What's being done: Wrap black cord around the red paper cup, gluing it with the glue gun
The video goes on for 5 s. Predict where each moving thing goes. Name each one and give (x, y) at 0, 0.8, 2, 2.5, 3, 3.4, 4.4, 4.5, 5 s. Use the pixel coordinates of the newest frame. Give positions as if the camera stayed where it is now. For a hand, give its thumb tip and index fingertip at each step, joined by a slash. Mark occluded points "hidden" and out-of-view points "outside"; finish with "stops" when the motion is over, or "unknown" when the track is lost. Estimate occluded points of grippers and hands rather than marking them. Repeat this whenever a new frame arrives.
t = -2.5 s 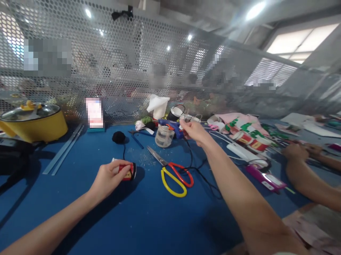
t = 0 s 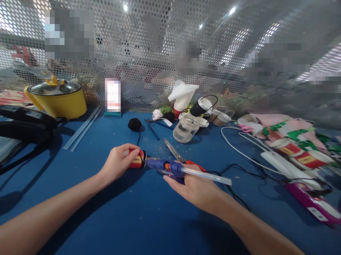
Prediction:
blue hot glue gun: (167, 168) (168, 166) (168, 161) (167, 159) (165, 155) (166, 154) (168, 161) (168, 161) (167, 166)
right hand: (167, 175)/(168, 176) (167, 173)/(170, 177) (165, 169)/(164, 172) (165, 167)/(167, 173) (162, 164)/(166, 171) (163, 164)/(168, 174) (165, 170)/(170, 180) (166, 171)/(171, 181) (166, 176)/(168, 179)

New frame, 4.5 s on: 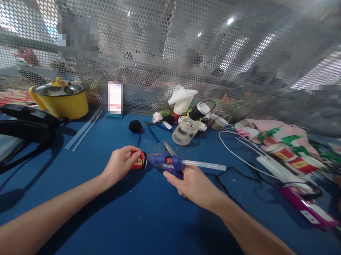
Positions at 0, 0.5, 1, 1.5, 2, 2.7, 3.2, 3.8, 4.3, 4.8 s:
red paper cup: (136, 161) (136, 160) (137, 161) (137, 161) (137, 162) (137, 161) (136, 160) (135, 154) (136, 152) (144, 161)
blue hot glue gun: (168, 163) (167, 167) (169, 159) (167, 157) (165, 155) (167, 158) (166, 166) (199, 122) stops
left hand: (140, 152)/(140, 154) (140, 151)/(140, 153) (140, 154)/(142, 155) (140, 154)/(141, 154) (140, 155)/(141, 155) (140, 154)/(141, 155) (140, 151)/(139, 153) (137, 146)/(137, 147) (137, 146)/(138, 147) (147, 168)/(152, 165)
right hand: (166, 172)/(171, 182) (165, 177)/(168, 180) (166, 168)/(170, 179) (164, 166)/(170, 179) (162, 165)/(166, 173) (164, 168)/(169, 179) (165, 177)/(171, 184) (194, 125)/(193, 132) (199, 116)/(200, 129) (141, 139)/(135, 155)

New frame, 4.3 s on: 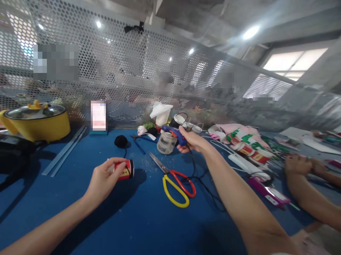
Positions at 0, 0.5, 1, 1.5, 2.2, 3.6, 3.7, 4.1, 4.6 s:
red paper cup: (124, 169) (132, 177) (128, 176) (131, 183) (133, 180) (137, 187) (137, 187) (131, 176) (133, 174)
ball of black cord: (121, 142) (121, 142) (124, 149) (125, 149) (125, 149) (125, 131) (127, 127) (132, 132) (132, 132)
left hand: (125, 163)/(126, 163) (135, 184)/(140, 179) (133, 165)/(132, 166) (137, 171)/(136, 173) (135, 176)/(138, 173) (142, 189)/(146, 186) (143, 189)/(146, 186) (133, 171)/(135, 169) (134, 177)/(135, 163)
right hand: (177, 129)/(180, 140) (127, 155)/(123, 172) (140, 147)/(140, 151) (140, 148)/(141, 152) (136, 154)/(138, 159) (127, 140)/(125, 136) (133, 140)/(130, 140) (149, 160)/(148, 165) (144, 173)/(148, 177)

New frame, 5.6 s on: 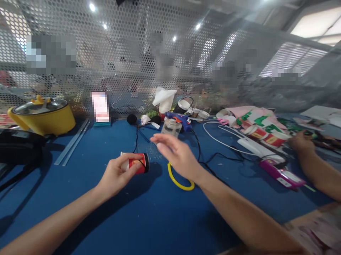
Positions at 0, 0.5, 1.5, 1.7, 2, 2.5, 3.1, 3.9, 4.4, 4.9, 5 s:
blue hot glue gun: (180, 120) (180, 121) (165, 162) (165, 165) (165, 169) (165, 171) (165, 170) (167, 169) (166, 167) stops
left hand: (140, 163)/(142, 158) (136, 161)/(138, 162) stops
right hand: (160, 145)/(155, 137) (178, 118)/(178, 123) (163, 173)/(167, 178) (162, 175)/(168, 180) (163, 176)/(169, 183) (165, 176)/(167, 181) (164, 176)/(166, 179) (167, 176)/(168, 180) (165, 174)/(169, 179) (164, 174)/(171, 182) (164, 174)/(171, 183)

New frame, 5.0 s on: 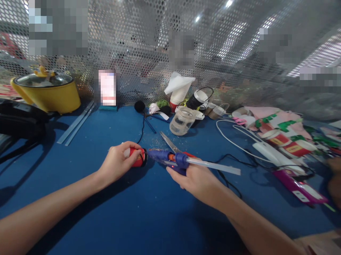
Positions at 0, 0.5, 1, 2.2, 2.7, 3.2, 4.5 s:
blue hot glue gun: (170, 159) (170, 157) (168, 153) (171, 157) (170, 162) (174, 152) (199, 111)
left hand: (141, 151)/(140, 150) (140, 150)/(140, 150) (140, 153)/(141, 152) (140, 151)/(141, 151) (139, 150)/(139, 151) (139, 151)/(140, 150) (146, 166)/(150, 162)
right hand: (168, 167)/(175, 178) (167, 166)/(173, 177) (166, 163)/(171, 169) (169, 166)/(178, 178) (170, 171)/(175, 181) (169, 164)/(173, 168) unknown

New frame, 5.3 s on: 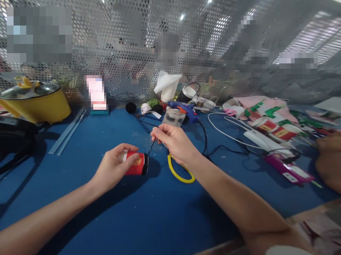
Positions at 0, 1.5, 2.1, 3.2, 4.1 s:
red paper cup: (135, 164) (136, 166) (132, 159) (135, 163) (129, 160)
blue hot glue gun: (184, 110) (184, 110) (184, 110) (184, 110) (191, 98)
left hand: (140, 154)/(137, 152) (140, 170)/(143, 166) (135, 164)/(138, 149) (140, 157)/(142, 153) (135, 148)/(134, 153)
right hand: (152, 129)/(153, 136) (140, 145)/(143, 153) (144, 138)/(146, 148) (137, 136)/(131, 143) (183, 109)/(186, 114)

